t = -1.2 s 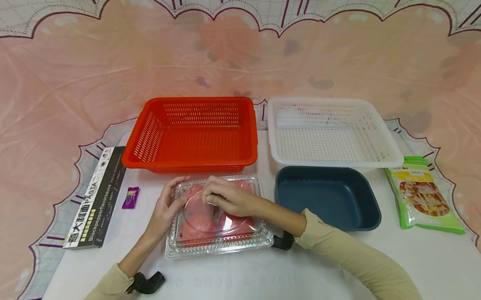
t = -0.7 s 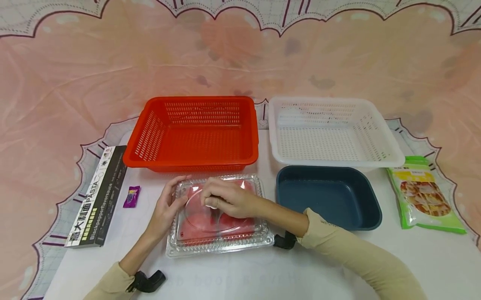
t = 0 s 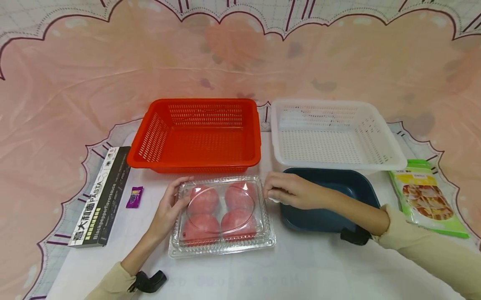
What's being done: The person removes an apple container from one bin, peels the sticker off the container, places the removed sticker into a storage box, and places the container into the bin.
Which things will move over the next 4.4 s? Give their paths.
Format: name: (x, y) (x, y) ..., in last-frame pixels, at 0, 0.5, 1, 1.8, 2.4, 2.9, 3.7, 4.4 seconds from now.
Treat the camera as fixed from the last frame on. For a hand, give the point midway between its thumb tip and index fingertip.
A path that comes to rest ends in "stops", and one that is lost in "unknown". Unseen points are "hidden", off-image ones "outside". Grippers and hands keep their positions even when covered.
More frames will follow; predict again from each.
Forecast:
white fruit label sticker: (272, 197) (310, 199) (307, 205) (299, 204) (299, 204) (300, 201) (304, 203) (304, 203)
right hand: (263, 199) (295, 197) (292, 205) (286, 203) (289, 204) (290, 201) (281, 181) (246, 180)

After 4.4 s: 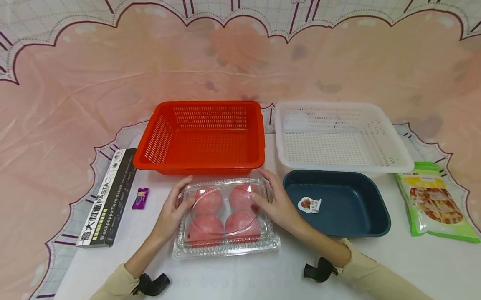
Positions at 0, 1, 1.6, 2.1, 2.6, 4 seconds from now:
left hand: (188, 186) (183, 198) (185, 211) (187, 222) (187, 224) (188, 231)
right hand: (250, 181) (255, 187) (253, 201) (258, 211) (255, 220) (253, 223)

